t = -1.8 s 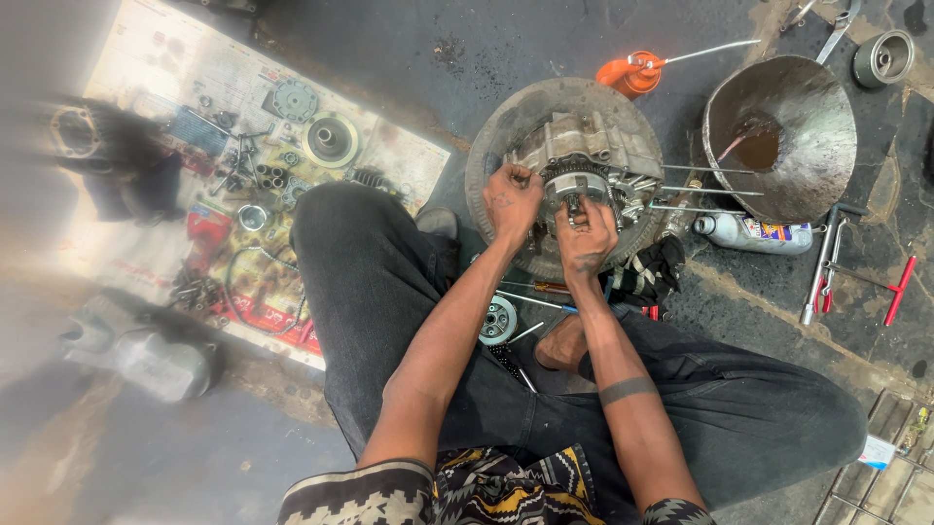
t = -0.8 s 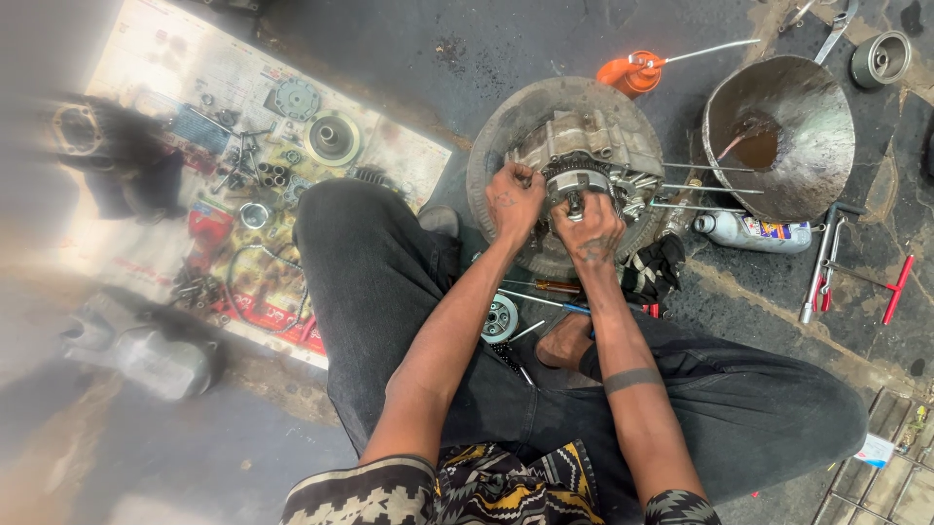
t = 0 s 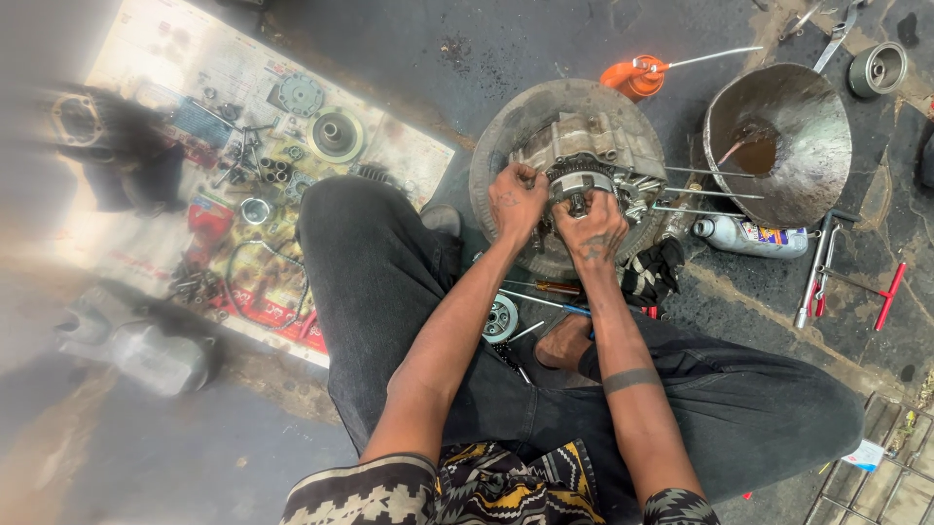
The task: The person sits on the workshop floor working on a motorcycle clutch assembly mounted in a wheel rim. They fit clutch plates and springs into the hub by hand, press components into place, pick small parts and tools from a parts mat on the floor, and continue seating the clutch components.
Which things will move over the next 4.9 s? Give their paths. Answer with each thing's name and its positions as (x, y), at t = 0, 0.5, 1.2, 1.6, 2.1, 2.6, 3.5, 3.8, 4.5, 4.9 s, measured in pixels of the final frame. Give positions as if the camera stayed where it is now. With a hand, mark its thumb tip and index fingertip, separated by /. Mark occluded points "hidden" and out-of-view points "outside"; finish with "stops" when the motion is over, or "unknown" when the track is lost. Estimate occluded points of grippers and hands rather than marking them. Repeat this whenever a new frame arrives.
silver flanged nut: (578, 207) (579, 209) (579, 210) (578, 210) (581, 212) (579, 215) (649, 223) (654, 223) (643, 222) (655, 217)
left hand: (542, 177)/(532, 176) (543, 175)/(533, 176) (544, 175)/(535, 177) (544, 175)/(535, 176) (544, 173)/(536, 175) (548, 172)/(539, 175) (622, 210)/(630, 244) (638, 219)/(650, 238) (631, 226)/(635, 221) (631, 217)/(639, 213)
right hand: (567, 202)/(587, 199) (574, 200)/(589, 189) (573, 200)/(587, 189) (572, 201)/(587, 189) (573, 203)/(588, 193) (572, 208)/(587, 200) (638, 237)/(662, 210) (647, 236)/(673, 209) (657, 229)/(664, 215) (669, 224)/(670, 212)

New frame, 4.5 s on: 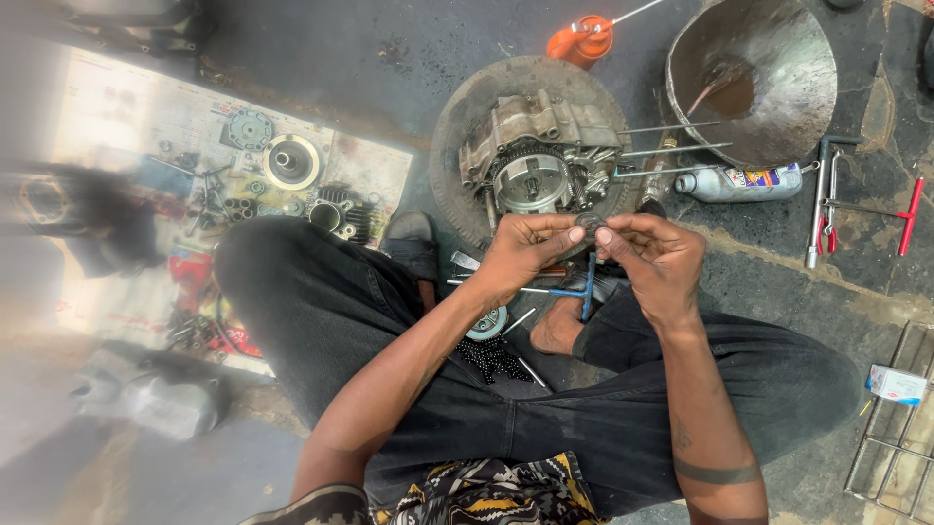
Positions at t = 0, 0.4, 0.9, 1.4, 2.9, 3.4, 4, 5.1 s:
silver flanged nut: (590, 229) (601, 222) (551, 246) (477, 184) (491, 181) stops
thin dark metal washer: (582, 225) (578, 217) (554, 215) (468, 160) (488, 151) stops
left hand: (577, 235)/(585, 226) (573, 228)/(586, 218) (540, 208)/(552, 214) (459, 161)/(472, 164) (457, 143)/(494, 147) (462, 145)/(491, 154) (457, 144)/(483, 156) (460, 146)/(491, 157)
right hand: (603, 237)/(608, 219) (617, 228)/(616, 214) (567, 252)/(564, 235) (506, 232)/(570, 172) (525, 200)/(529, 200) (528, 195)/(526, 199) (518, 213)/(535, 202) (541, 207)/(547, 195)

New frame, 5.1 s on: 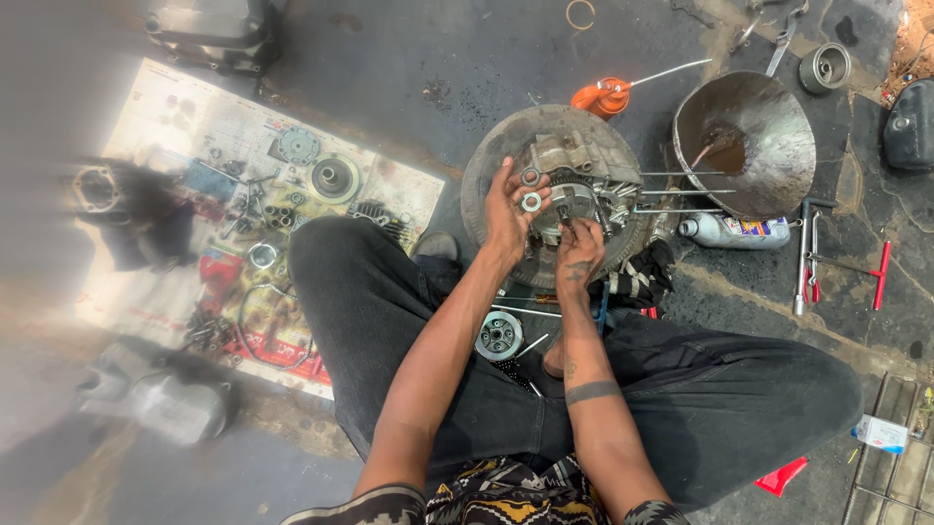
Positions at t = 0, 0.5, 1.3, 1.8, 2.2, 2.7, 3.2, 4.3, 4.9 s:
round metal clutch basket with gear: (569, 206) (569, 206) (569, 206) (569, 206) (569, 206) (569, 206) (569, 214) (567, 216) (570, 246)
silver flanged nut: (531, 201) (531, 203) (533, 206) (534, 204) (536, 202) (549, 198) (537, 187) (536, 184) (540, 180)
thin dark metal washer: (531, 176) (530, 178) (534, 181) (534, 180) (537, 178) (549, 174) (534, 163) (534, 159) (537, 155)
left hand: (507, 163)/(531, 176) (510, 164)/(533, 178) (516, 166)/(534, 181) (515, 165)/(534, 178) (517, 164)/(538, 178) (497, 159)/(551, 171) (481, 155)/(536, 161) (485, 150)/(537, 158) (489, 148)/(539, 156)
right hand: (566, 229)/(573, 218) (563, 228)/(579, 214) (556, 234)/(575, 224) (558, 239)/(556, 227) (555, 250)/(544, 240) (541, 218)/(546, 210) (541, 199)/(590, 230) (554, 182)/(585, 231) (565, 224)/(589, 246)

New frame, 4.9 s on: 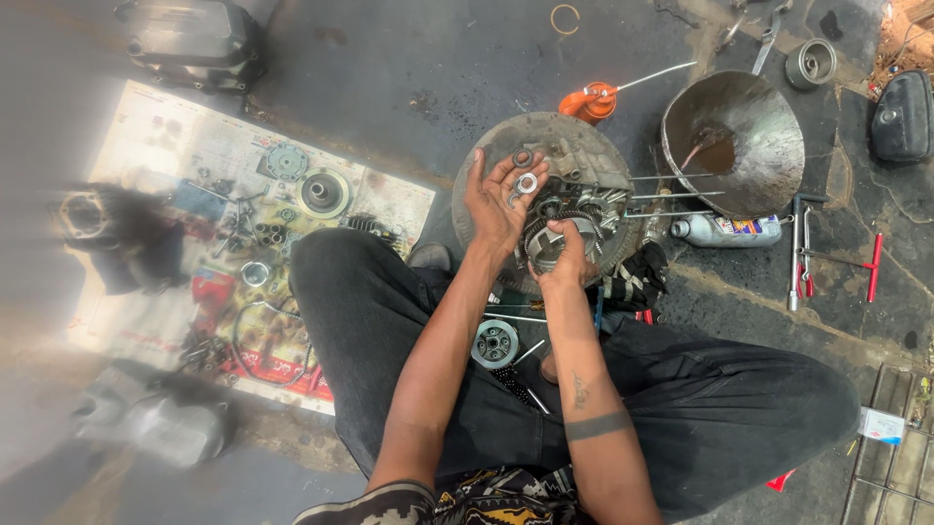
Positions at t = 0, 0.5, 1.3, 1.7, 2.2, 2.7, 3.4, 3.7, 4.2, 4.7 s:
round metal clutch basket with gear: (560, 246) (595, 294) (570, 291) (553, 275) (558, 275) (570, 267) stops
right hand: (554, 224)/(579, 245) (630, 313)/(593, 263) (550, 283)/(595, 277) (519, 279)/(588, 267) (513, 280)/(591, 262) (556, 248)/(597, 250) (543, 210)/(556, 206) (559, 199)/(552, 204) (554, 202)/(550, 211) (562, 226)/(567, 224)

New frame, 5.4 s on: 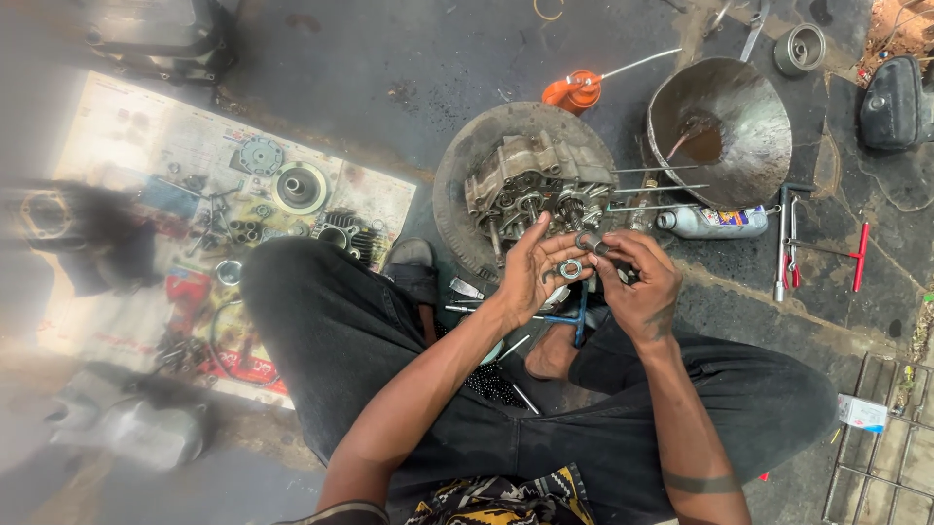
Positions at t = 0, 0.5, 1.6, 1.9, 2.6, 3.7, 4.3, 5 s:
silver flanged nut: (571, 268) (575, 268) (562, 267) (559, 266) hidden (465, 203) (478, 209) (483, 209)
thin dark metal washer: (584, 241) (588, 240) (579, 245) (570, 254) hidden (541, 229) (538, 228) (535, 215)
left hand: (537, 214)/(587, 238) (545, 216)/(593, 241) (541, 213)/(581, 234) (539, 214)/(576, 232) (536, 218)/(559, 248) (411, 156)/(463, 155) (434, 159)/(479, 161) (441, 159)/(484, 162)
right hand: (593, 256)/(605, 237) (593, 255)/(605, 236) (591, 253)/(596, 238) (589, 256)/(598, 237) (561, 289)/(555, 266) (533, 235)/(554, 223) (531, 233)/(547, 217) (527, 226)/(546, 213)

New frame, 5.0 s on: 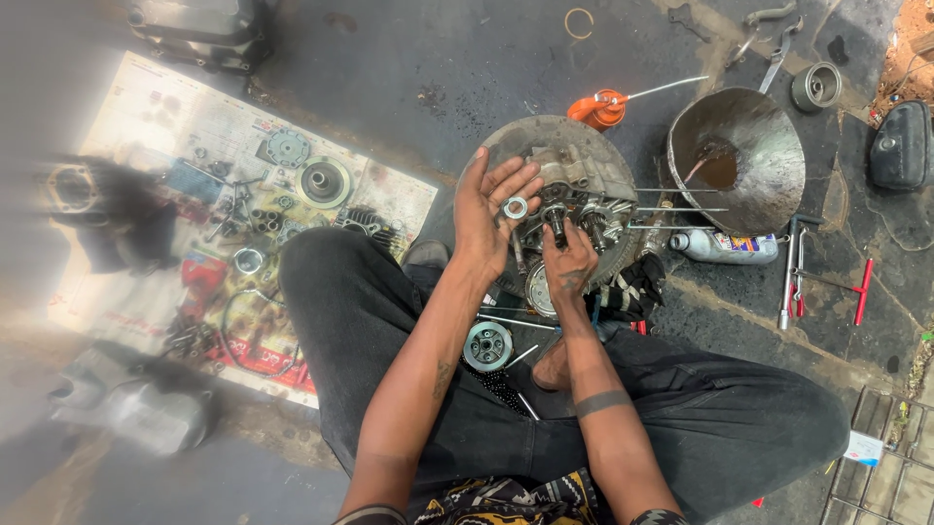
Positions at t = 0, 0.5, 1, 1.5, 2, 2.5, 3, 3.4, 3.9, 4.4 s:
round metal clutch basket with gear: (547, 287) (547, 287) (547, 287) (547, 287) (547, 287) (547, 287) (546, 278) (553, 282) (565, 287) (570, 247)
small steel bushing sleeve: hidden hidden hidden (567, 254) (559, 232) (557, 224) (553, 221) hidden hidden hidden
right hand: (547, 229)/(567, 218) (544, 226)/(564, 216) (550, 237)/(570, 225) (560, 252)/(563, 234) (549, 235)/(561, 228) (544, 217)/(560, 209) (536, 275)/(577, 259) (511, 297)/(574, 253) (539, 267)/(588, 272) (536, 222)/(529, 215)

